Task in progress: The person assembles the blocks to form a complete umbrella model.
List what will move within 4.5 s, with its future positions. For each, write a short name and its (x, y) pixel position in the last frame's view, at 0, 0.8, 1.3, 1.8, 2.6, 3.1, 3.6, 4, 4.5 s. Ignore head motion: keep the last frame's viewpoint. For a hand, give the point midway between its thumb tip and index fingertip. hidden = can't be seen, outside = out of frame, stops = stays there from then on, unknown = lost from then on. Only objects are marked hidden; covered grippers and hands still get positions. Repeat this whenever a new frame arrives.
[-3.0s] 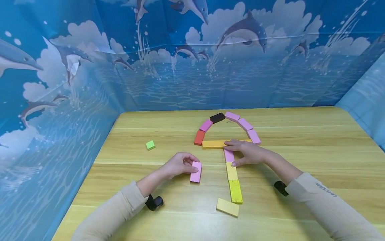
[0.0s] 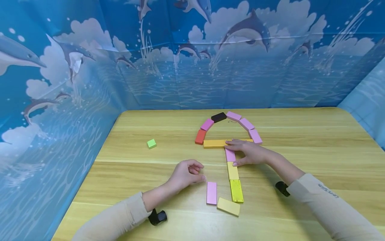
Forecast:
small green block: (152, 143) (151, 143) (151, 143) (151, 143) (158, 143) (167, 144) (180, 146) (194, 153) (207, 164)
left hand: (210, 173) (166, 141) (158, 142) (158, 144) (165, 144) (175, 145) (187, 147) (201, 155) (214, 166)

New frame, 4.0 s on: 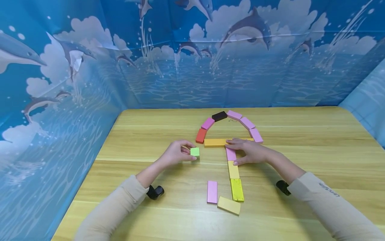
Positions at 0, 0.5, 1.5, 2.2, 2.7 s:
small green block: (195, 152) (208, 163) (213, 173) (213, 175) hidden
left hand: (202, 154) (215, 165) (220, 174) (219, 174) unknown

